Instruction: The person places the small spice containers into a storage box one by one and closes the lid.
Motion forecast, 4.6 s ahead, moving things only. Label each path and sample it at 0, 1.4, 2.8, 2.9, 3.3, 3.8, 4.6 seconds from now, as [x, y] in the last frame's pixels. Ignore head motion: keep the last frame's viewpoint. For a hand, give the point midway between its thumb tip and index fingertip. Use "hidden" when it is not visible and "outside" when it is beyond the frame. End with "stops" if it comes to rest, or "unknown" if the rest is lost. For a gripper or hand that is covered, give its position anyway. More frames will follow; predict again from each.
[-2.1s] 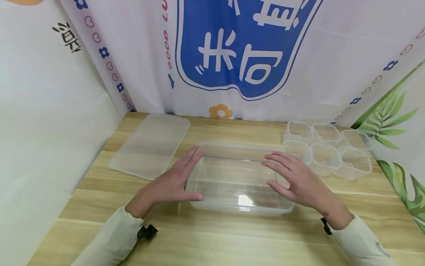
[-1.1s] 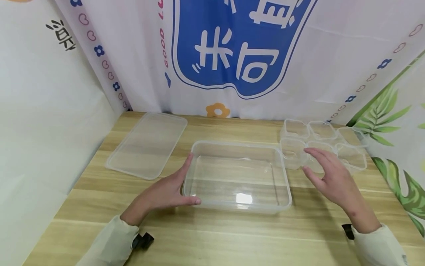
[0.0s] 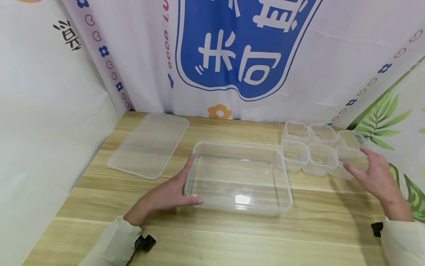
small clear plastic container: [350, 163] [350, 163] [354, 161] [355, 160] [359, 150] [342, 145] [283, 139]
right hand: [347, 155] [344, 159] [358, 157] [360, 156] [356, 149] [341, 143] [286, 137]

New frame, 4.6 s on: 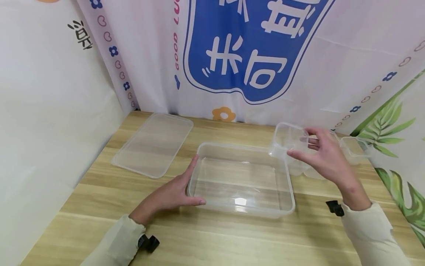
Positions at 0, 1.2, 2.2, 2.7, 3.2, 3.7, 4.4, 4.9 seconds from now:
small clear plastic container: [290, 141] [232, 161] [215, 161] stops
right hand: [290, 140] [232, 159] [213, 159] [213, 160] [212, 159] [212, 159] [218, 157] [229, 146]

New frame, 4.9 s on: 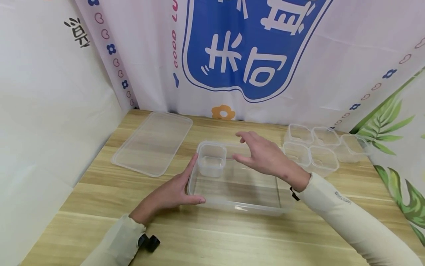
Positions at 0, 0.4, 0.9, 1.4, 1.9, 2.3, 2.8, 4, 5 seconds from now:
small clear plastic container: [323, 161] [323, 161] [323, 161] [323, 161] [323, 161] [323, 161] [323, 161] [325, 161] [339, 153]
right hand: [229, 145] [245, 137] [275, 134] [300, 141] [317, 150] [320, 154] [318, 155] [320, 154] [336, 145]

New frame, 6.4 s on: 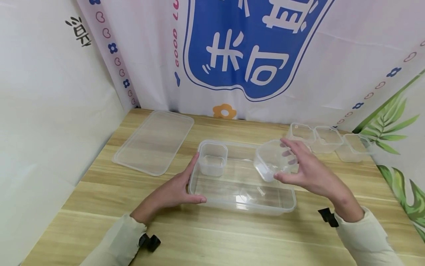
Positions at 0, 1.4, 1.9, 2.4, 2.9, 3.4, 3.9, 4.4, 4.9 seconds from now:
small clear plastic container: [274, 160] [233, 179] [227, 184] [220, 185] [215, 185] [211, 184] stops
right hand: [271, 157] [232, 178] [228, 182] [224, 181] [223, 181] [222, 181] [223, 181] [232, 180] [252, 168]

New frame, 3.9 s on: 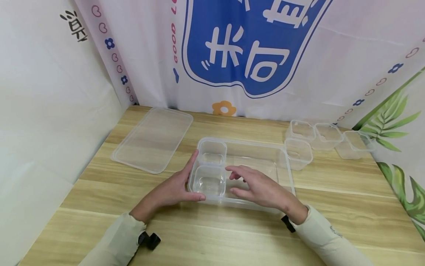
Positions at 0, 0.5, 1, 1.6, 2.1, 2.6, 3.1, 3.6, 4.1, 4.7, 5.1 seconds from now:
right hand: [222, 179] [232, 178] [252, 166] [282, 147] [294, 144] [296, 147] stops

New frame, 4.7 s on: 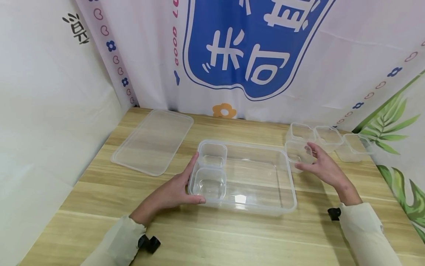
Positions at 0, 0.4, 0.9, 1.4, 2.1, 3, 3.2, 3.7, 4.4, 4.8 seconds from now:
small clear plastic container: [299, 157] [299, 156] [303, 154] [309, 149] [303, 140] [269, 146] [263, 148] [253, 154] [243, 161] [241, 163]
right hand: [296, 152] [296, 152] [301, 150] [308, 145] [303, 137] [269, 145] [262, 145] [251, 151] [241, 159] [239, 161]

